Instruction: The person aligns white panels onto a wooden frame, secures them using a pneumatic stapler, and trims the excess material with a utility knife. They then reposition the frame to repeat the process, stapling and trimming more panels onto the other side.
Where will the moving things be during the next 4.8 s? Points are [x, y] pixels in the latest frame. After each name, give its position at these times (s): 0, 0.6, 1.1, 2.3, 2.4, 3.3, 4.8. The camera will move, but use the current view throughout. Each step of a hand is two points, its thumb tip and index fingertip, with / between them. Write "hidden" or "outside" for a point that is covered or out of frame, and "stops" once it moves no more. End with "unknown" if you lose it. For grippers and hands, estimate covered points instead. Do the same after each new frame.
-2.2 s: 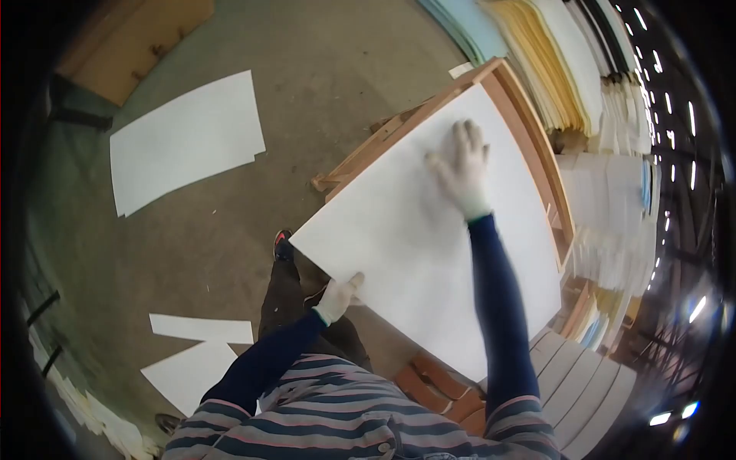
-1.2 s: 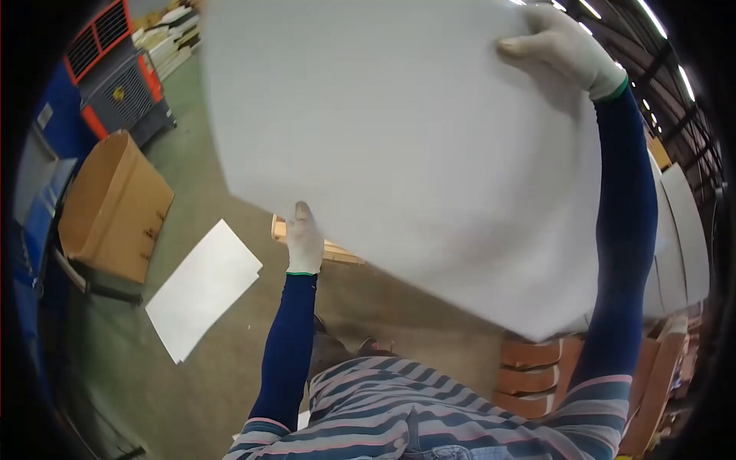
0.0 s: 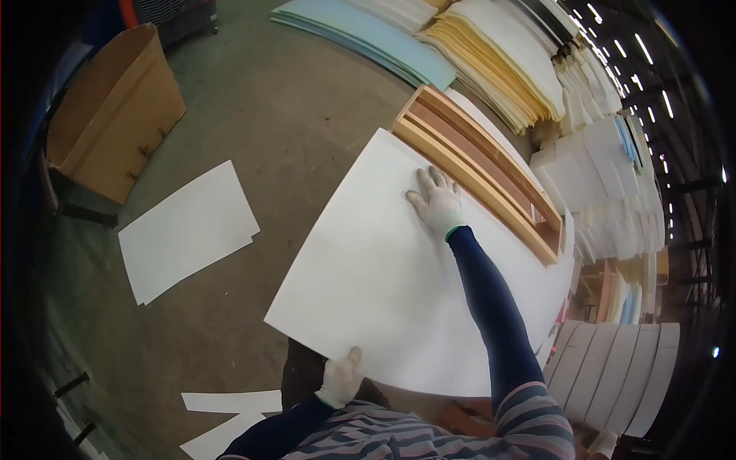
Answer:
large white panel: [408, 276] [415, 278] [415, 278] [426, 279] [416, 273] [441, 278] [442, 286]
left hand: [362, 358]/[365, 351] [372, 354]/[373, 349] [369, 352]/[377, 342] [344, 324]/[347, 322] [349, 361]/[339, 359] [413, 192]/[402, 168] [410, 175]/[405, 159]
right hand: [410, 192]/[422, 169] [419, 203]/[431, 178] [384, 167]/[400, 145] [375, 170]/[393, 141] [376, 168]/[395, 141] [432, 193]/[446, 176] [520, 343]/[518, 336]

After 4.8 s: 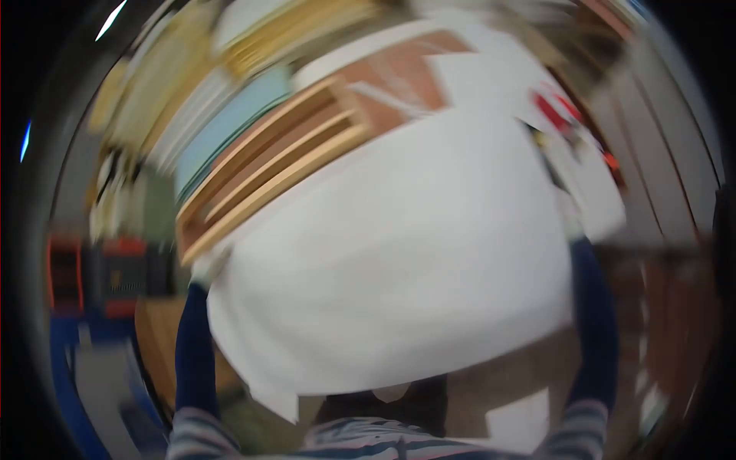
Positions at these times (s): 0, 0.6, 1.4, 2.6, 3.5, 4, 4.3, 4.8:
large white panel: [397, 247] [349, 280] stops
teal pneumatic stapler: [557, 184] [678, 84] [173, 270] [181, 277] [173, 272] [185, 263] [185, 260] [200, 251]
left hand: [228, 258]/[223, 250] [219, 261]/[201, 256] [214, 265]/[204, 258] [221, 258]/[214, 247] [208, 282]/[195, 270] [212, 281]/[195, 274] stops
right hand: [552, 203]/[545, 195] [678, 125]/[672, 78] [175, 281]/[179, 266] [184, 287]/[185, 276] [174, 283]/[179, 272] [186, 275]/[192, 263] [185, 273]/[194, 261] [197, 265]/[207, 252]

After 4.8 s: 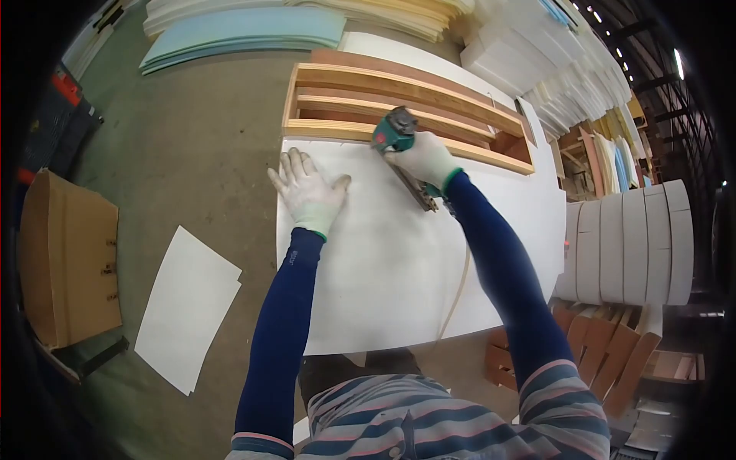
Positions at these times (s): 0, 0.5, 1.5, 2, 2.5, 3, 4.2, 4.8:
teal pneumatic stapler: [400, 145] [440, 151] [496, 166] [523, 174] [545, 184] [580, 242] [572, 233] [600, 317]
strip of staples: hidden hidden hidden hidden hidden hidden [569, 239] [621, 317]
left hand: [343, 177]/[299, 151] [341, 178]/[301, 152] [428, 190]/[424, 164] [426, 192]/[424, 165] [460, 191]/[456, 163] [560, 264]/[563, 237] [566, 272]/[562, 268] [579, 332]/[584, 326]
right hand: [385, 156]/[394, 150] [428, 161]/[435, 156] [489, 174]/[490, 169] [517, 181]/[516, 176] [539, 191]/[538, 186] [587, 253]/[584, 240] [569, 247]/[567, 245] [630, 320]/[630, 312]

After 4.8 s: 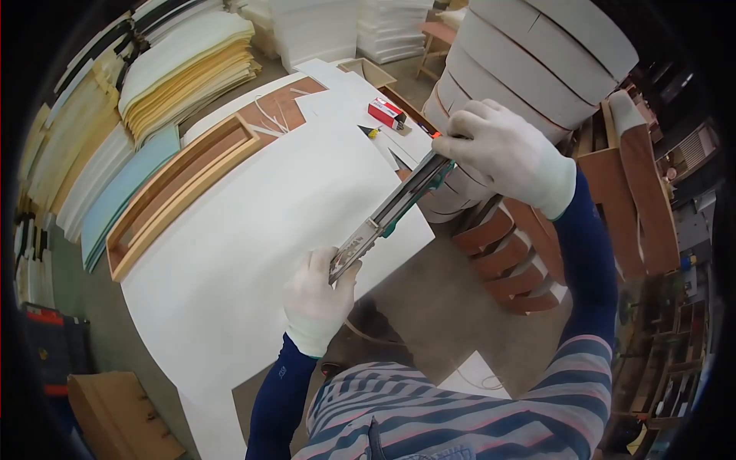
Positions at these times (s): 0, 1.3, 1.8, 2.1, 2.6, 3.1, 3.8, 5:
teal pneumatic stapler: [393, 207] [275, 238] [218, 238] [215, 222] [198, 184] [205, 184] [228, 163] [261, 143]
left hand: [354, 264]/[337, 255] [279, 253]/[214, 195] [196, 209]/[192, 205] [177, 201]/[179, 191] [193, 230]/[179, 218] [193, 228]/[179, 217] [197, 230]/[181, 218] [198, 231]/[182, 219]
right hand: [467, 154]/[441, 143] [299, 226]/[289, 240] [237, 258]/[246, 261] [235, 192]/[230, 209] [194, 198]/[204, 193] [197, 199]/[208, 189] [222, 176]/[233, 167] [255, 157]/[271, 152]

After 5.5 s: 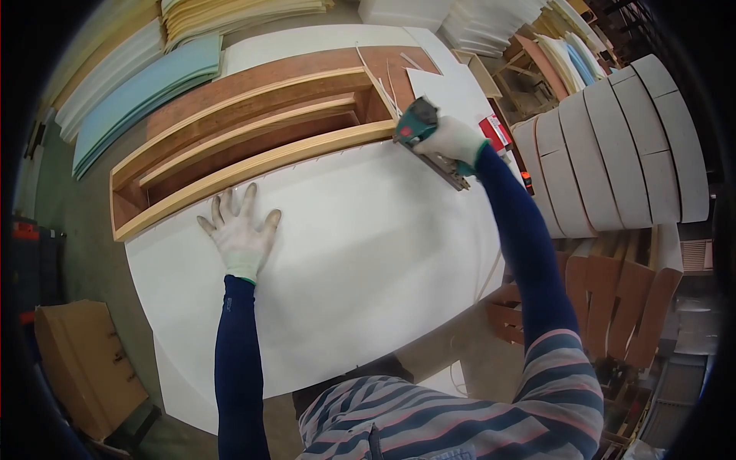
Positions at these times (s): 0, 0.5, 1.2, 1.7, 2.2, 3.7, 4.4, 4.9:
teal pneumatic stapler: [423, 136] [506, 268] [433, 393] [242, 396] [121, 315] [138, 314] [145, 342] [158, 356]
right hand: [418, 150]/[430, 145] [491, 278]/[492, 255] [421, 399]/[421, 390] [252, 413]/[250, 393] [126, 327]/[118, 304] [144, 327]/[144, 311] [152, 355]/[149, 338] [168, 370]/[164, 356]

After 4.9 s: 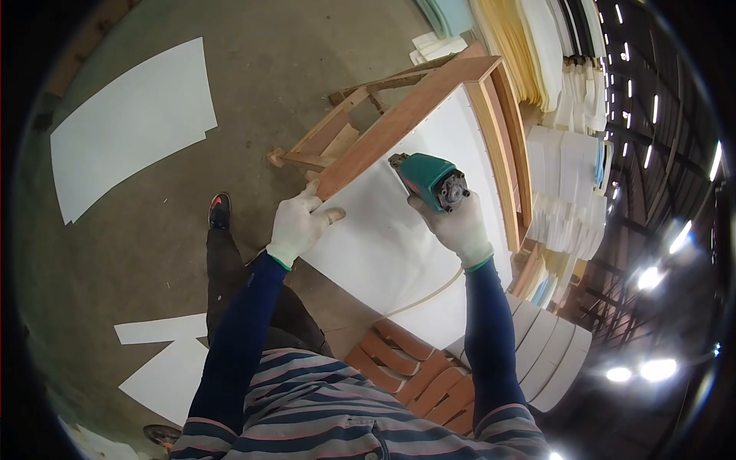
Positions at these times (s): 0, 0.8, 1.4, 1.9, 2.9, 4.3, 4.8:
teal pneumatic stapler: [429, 186] [403, 205] [372, 231] [371, 250] [427, 354] [475, 362] [480, 349]
left hand: [342, 218]/[318, 216] [343, 213]/[321, 217] [340, 216]/[321, 216] [339, 213]/[322, 201] [328, 171]/[328, 168] [502, 293]/[512, 284] [485, 292]/[496, 283]
right hand: [410, 202]/[417, 188] [382, 218]/[393, 204] [367, 250]/[375, 230] [365, 267]/[376, 250] [431, 347]/[426, 346] [472, 360]/[470, 360] [477, 349]/[474, 349]

